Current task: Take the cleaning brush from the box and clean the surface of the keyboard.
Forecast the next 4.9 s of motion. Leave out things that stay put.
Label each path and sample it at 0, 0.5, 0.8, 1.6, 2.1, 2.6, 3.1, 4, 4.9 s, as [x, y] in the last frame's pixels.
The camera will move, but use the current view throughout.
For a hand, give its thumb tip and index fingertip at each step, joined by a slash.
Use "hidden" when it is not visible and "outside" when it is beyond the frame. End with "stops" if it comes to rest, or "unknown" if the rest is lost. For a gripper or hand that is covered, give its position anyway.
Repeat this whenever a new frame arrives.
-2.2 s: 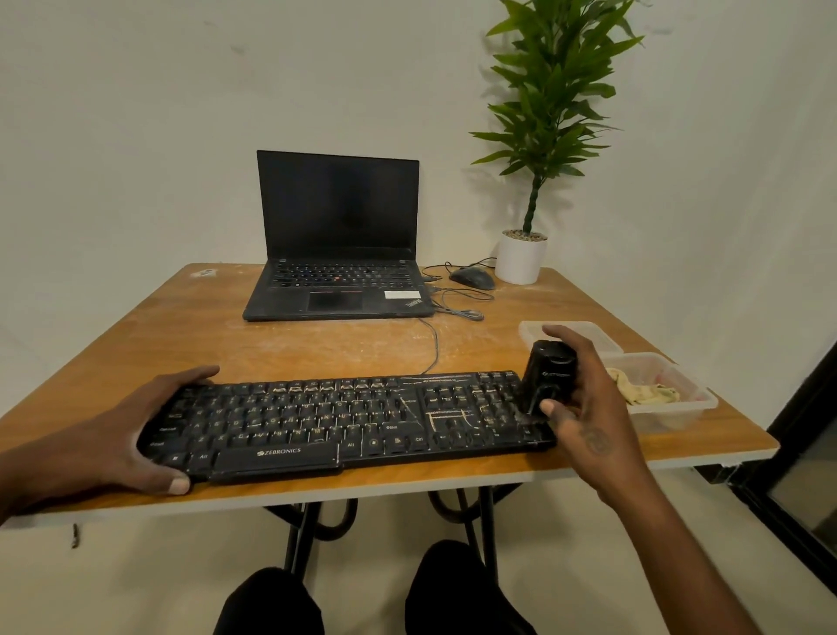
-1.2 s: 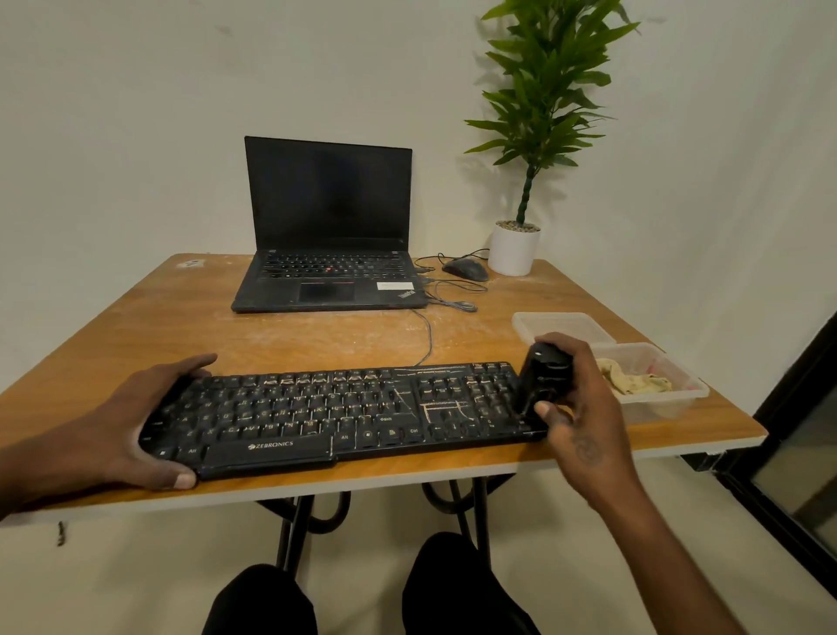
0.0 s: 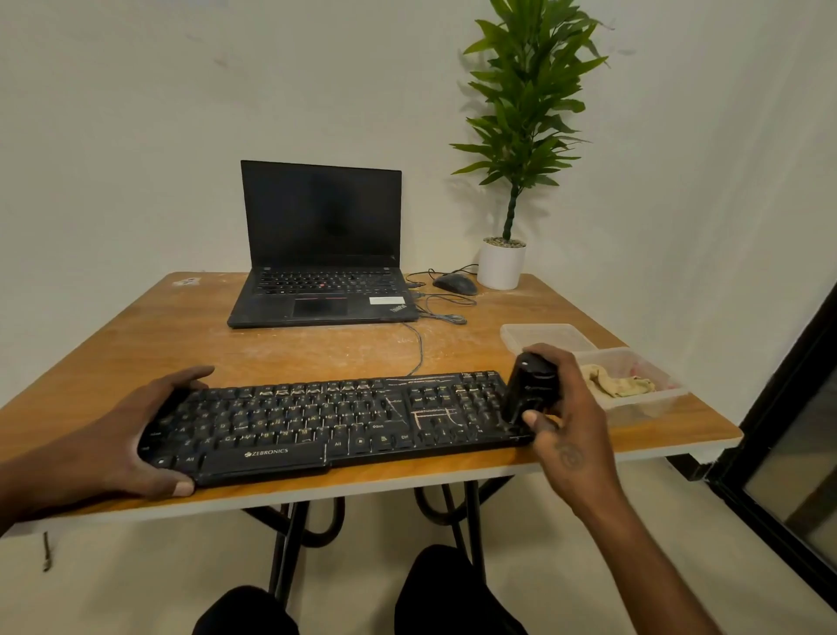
black cleaning brush: [530, 388] [534, 398] [502, 409] [490, 397] [488, 391] [524, 380] [525, 382] [510, 370] [480, 370]
right hand: [535, 428]/[522, 356] [533, 433]/[526, 363] [511, 444]/[493, 373] [501, 439]/[478, 363] [498, 424]/[480, 353] [528, 412]/[518, 346] [527, 416]/[519, 346] [513, 403]/[503, 337] [491, 401]/[467, 336]

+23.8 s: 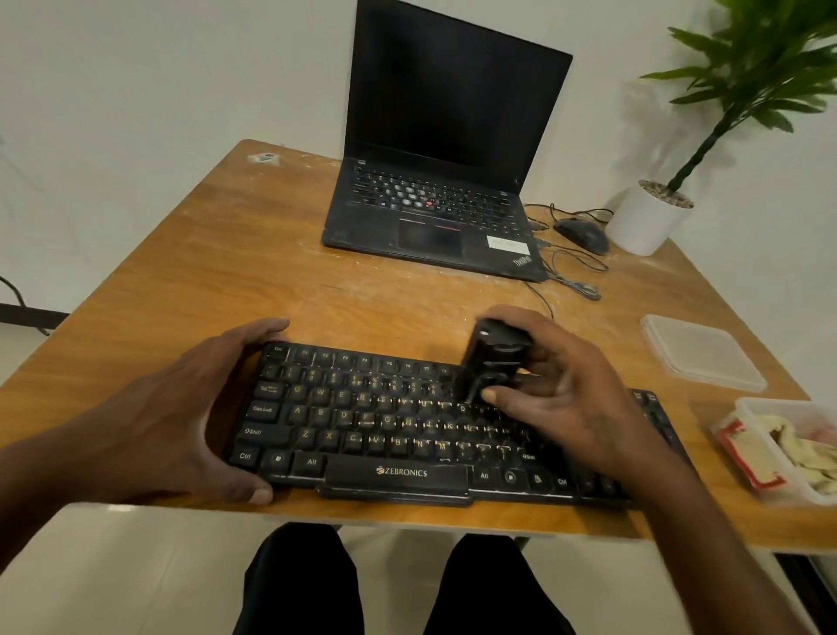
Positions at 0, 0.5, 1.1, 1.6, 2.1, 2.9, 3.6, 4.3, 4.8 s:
black cleaning brush: [490, 363] [484, 353] [437, 342] [355, 345] [272, 353] [459, 369] [515, 374] [586, 395] [554, 397]
right hand: [489, 399]/[480, 313] [481, 394]/[474, 308] [431, 383]/[426, 296] [358, 378]/[344, 286] [282, 384]/[256, 289] [456, 406]/[450, 314] [508, 408]/[507, 319] [576, 434]/[580, 345] [549, 439]/[547, 348]

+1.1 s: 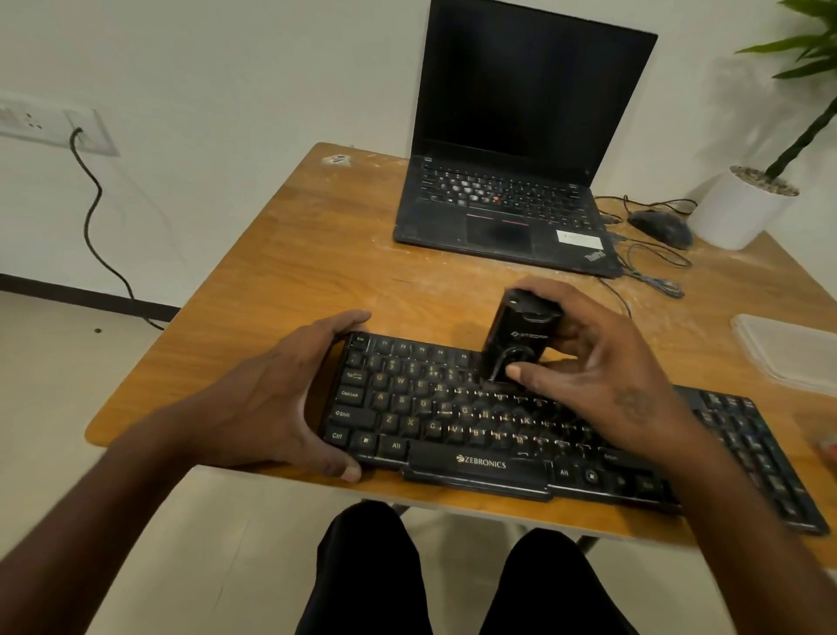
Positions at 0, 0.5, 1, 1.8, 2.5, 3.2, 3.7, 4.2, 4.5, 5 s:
black cleaning brush: [519, 336] [440, 336] [365, 342] [543, 363] [601, 371] [681, 397] [646, 397] [557, 380] [516, 384] [544, 380]
left hand: [346, 494]/[372, 313] [352, 485]/[371, 312] [356, 479]/[377, 325] [348, 493]/[371, 313] [356, 481]/[372, 314] [350, 479]/[368, 320] [348, 495]/[373, 317] [346, 493]/[374, 315] [350, 493]/[375, 314] [348, 486]/[373, 315]
right hand: [512, 376]/[510, 290] [441, 369]/[431, 279] [372, 371]/[353, 282] [538, 401]/[536, 308] [592, 406]/[596, 314] [668, 437]/[678, 343] [638, 440]/[640, 345] [552, 422]/[546, 329] [507, 426]/[499, 336] [533, 427]/[534, 333]

